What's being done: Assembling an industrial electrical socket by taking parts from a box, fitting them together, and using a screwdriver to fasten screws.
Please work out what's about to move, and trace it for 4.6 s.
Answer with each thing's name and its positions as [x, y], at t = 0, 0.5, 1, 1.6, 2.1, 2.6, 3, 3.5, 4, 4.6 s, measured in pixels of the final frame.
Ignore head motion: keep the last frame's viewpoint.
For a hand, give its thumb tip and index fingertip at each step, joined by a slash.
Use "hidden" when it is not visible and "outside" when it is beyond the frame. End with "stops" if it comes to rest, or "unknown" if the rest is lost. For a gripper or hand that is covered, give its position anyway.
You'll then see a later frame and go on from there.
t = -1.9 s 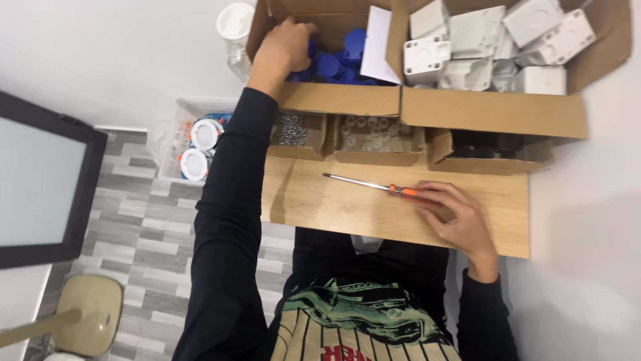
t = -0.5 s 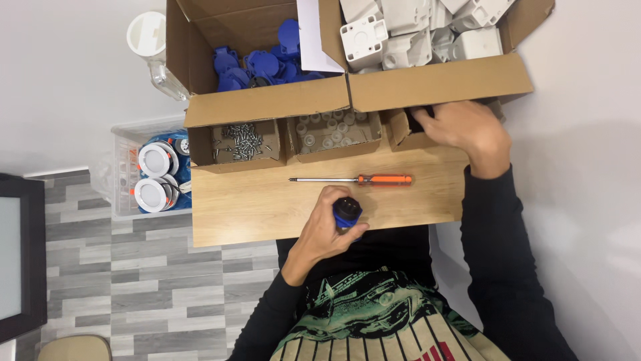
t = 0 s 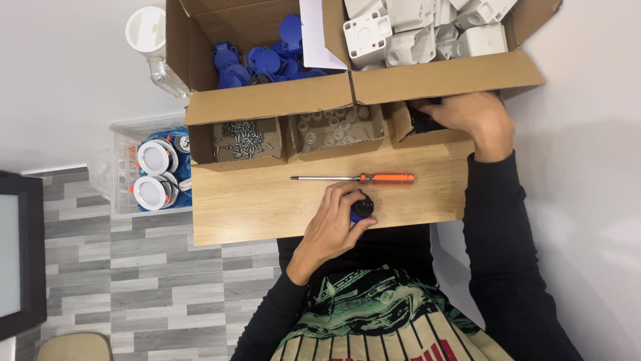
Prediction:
black square gasket: hidden hidden hidden [436, 149] [380, 204] [366, 198] stops
left hand: [374, 220]/[364, 197] [375, 220]/[361, 200] [376, 219]/[361, 199] [376, 220]/[355, 185] [360, 213]/[367, 207] [352, 210]/[358, 208] [354, 209]/[360, 207] [353, 208]/[358, 206] [354, 208]/[359, 205] [355, 214]/[358, 212]
right hand: [410, 101]/[434, 99] [427, 106]/[448, 94] [445, 98]/[451, 94] [458, 141]/[451, 128] [389, 192]/[384, 184] [381, 205]/[376, 194] [376, 206]/[372, 203] [374, 205]/[371, 203] [372, 206]/[371, 204] [371, 210]/[372, 214]

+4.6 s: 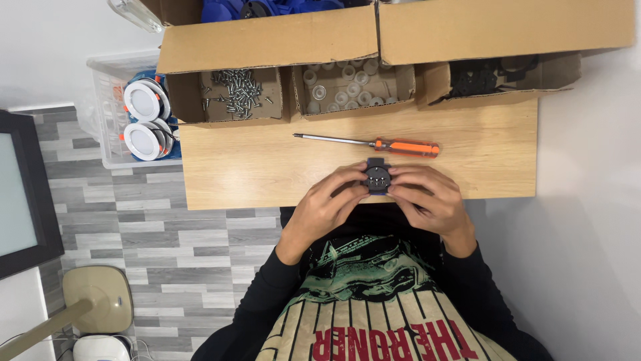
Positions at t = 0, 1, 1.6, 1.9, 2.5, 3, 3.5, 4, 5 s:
blue socket with flip lid and black core: [378, 178] [377, 179] [377, 178] [376, 178] [376, 179] [371, 175] [357, 168] [358, 171] [348, 170]
black square gasket: [378, 178] [377, 179] [377, 179] [376, 181] [376, 182] [372, 177] [358, 171] [359, 173] [350, 171]
white socket housing: outside outside outside outside outside outside outside outside [402, 185]
left hand: [368, 191]/[371, 189] [371, 201]/[364, 184] [379, 195]/[370, 160] [378, 193]/[371, 162] [364, 180]/[367, 170] [362, 180]/[358, 164] [361, 186]/[354, 144] [365, 188]/[354, 146] [360, 190]/[351, 139]
right hand: [387, 187]/[387, 192] [402, 181]/[400, 178] [392, 170]/[390, 168] [389, 170]/[388, 167] [391, 176]/[393, 170] [385, 169]/[386, 164] [401, 95]/[404, 67] outside [383, 206]/[418, 164]

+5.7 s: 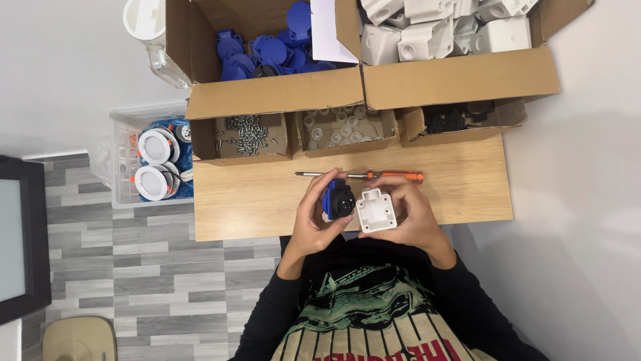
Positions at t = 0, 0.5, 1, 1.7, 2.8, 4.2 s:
blue socket with flip lid and black core: [339, 201] [362, 218] [368, 212] [367, 210] [367, 213] [348, 204]
white socket housing: [377, 211] [376, 211] [371, 212] [369, 211] hidden [344, 206]
left hand: [352, 217]/[336, 170] [373, 237]/[362, 204] [374, 232]/[374, 203] [377, 228]/[372, 201] [386, 220]/[369, 207] [364, 216]/[354, 193]
right hand: [360, 235]/[396, 210] [357, 233]/[367, 186] [356, 229]/[365, 185] [355, 229]/[364, 186] [366, 193]/[352, 156] [377, 177]/[379, 161]

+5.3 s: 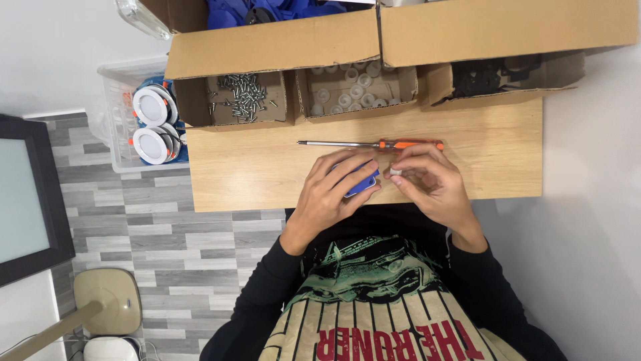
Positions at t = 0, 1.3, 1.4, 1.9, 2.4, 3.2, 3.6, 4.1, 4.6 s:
orange-handled screwdriver: [371, 144] [371, 144] [371, 144] [371, 144] [371, 144] [371, 144] [371, 144] [375, 149] [378, 116]
blue socket with flip lid and black core: [360, 182] [357, 185] [358, 187] [369, 194] [383, 213] [377, 211] [376, 216] [368, 196] [369, 186]
white socket housing: [360, 183] [360, 182] [361, 182] [371, 174] [379, 187] [374, 184] [374, 190] [365, 195] [366, 186]
left hand: [378, 185]/[379, 164] [371, 196]/[361, 171] [371, 197]/[362, 174] [374, 195]/[376, 187] [375, 218]/[391, 216] [375, 211]/[387, 212] [377, 216]/[386, 221] [378, 208]/[368, 186] [381, 202]/[368, 173]
right hand: [393, 177]/[392, 162] [387, 179]/[383, 167] [387, 180]/[382, 168] [390, 176]/[388, 170] [406, 167]/[409, 199] [406, 174]/[397, 195] [404, 173]/[401, 202] [415, 164]/[419, 147] [428, 132]/[441, 115]

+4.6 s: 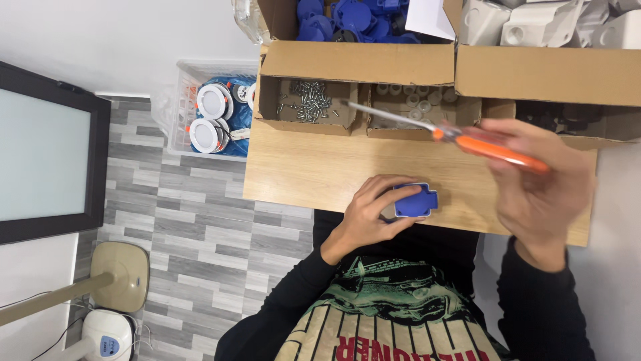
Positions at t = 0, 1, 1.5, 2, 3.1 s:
orange-handled screwdriver: [446, 133] [379, 100] [463, 125] [488, 168] [532, 188]
small metal screw: hidden hidden [345, 109] [362, 165] [402, 198]
left hand: [423, 218]/[418, 188] [424, 213]/[420, 182] [371, 181]/[367, 154] [367, 169]/[366, 157] [409, 207]/[399, 180]
right hand: [491, 154]/[507, 140] [407, 116]/[413, 102] [529, 136]/[556, 120] [572, 175]/[591, 150] [600, 200]/[560, 154]

